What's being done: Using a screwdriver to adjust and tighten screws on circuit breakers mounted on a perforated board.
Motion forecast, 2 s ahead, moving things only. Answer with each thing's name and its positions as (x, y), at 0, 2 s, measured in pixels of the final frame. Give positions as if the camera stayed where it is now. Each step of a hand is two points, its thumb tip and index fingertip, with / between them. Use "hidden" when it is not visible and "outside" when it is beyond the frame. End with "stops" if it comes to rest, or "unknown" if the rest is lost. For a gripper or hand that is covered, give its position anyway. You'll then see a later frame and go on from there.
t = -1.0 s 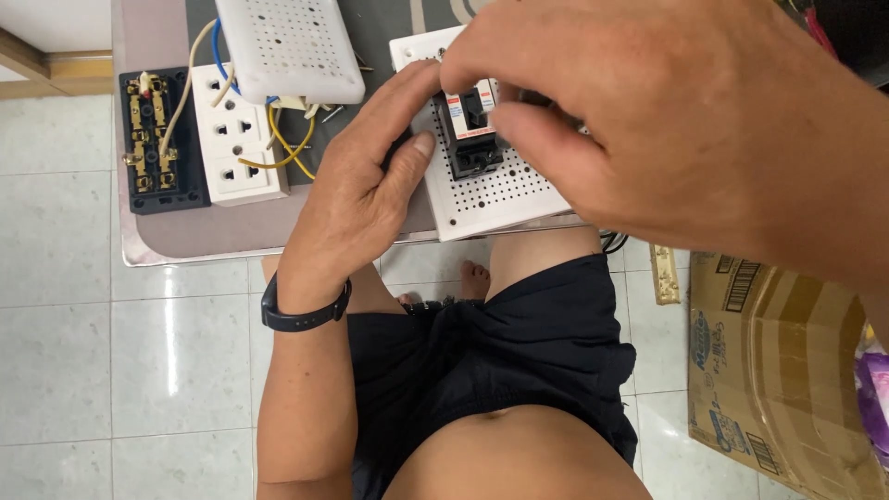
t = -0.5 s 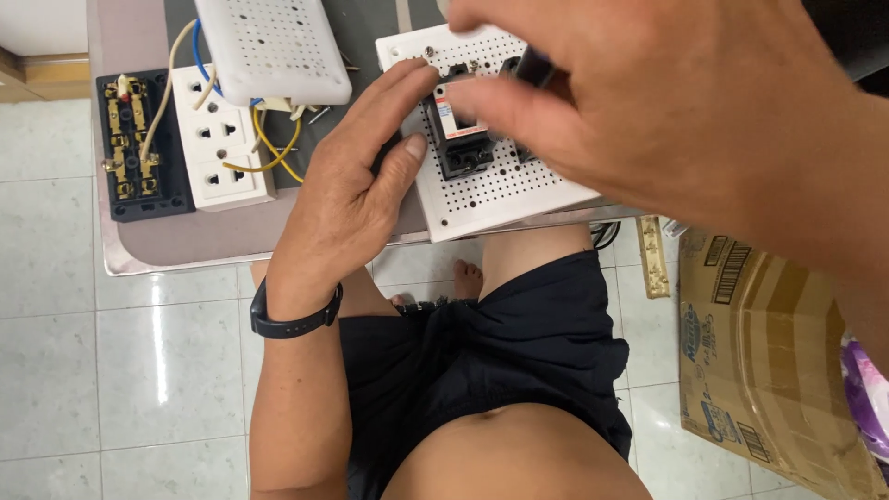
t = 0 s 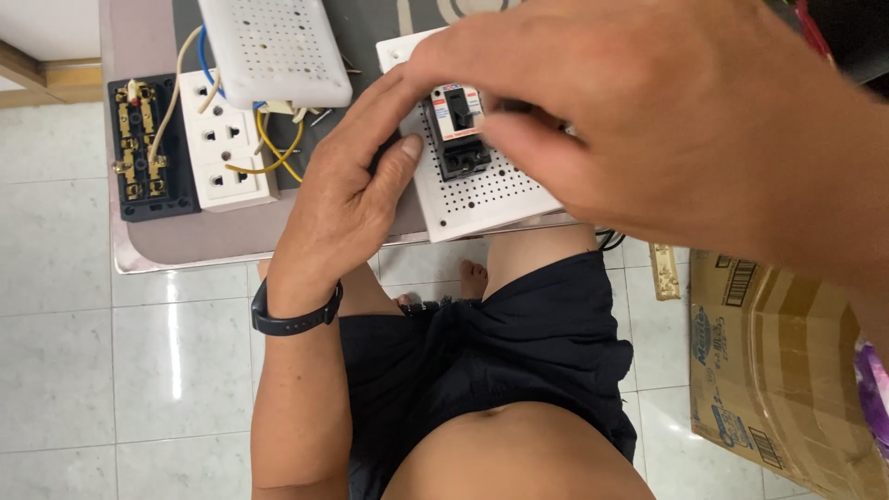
dark-handled screwdriver: (517, 106) (554, 68)
right hand: (463, 69)/(495, 58) (490, 44)/(524, 32)

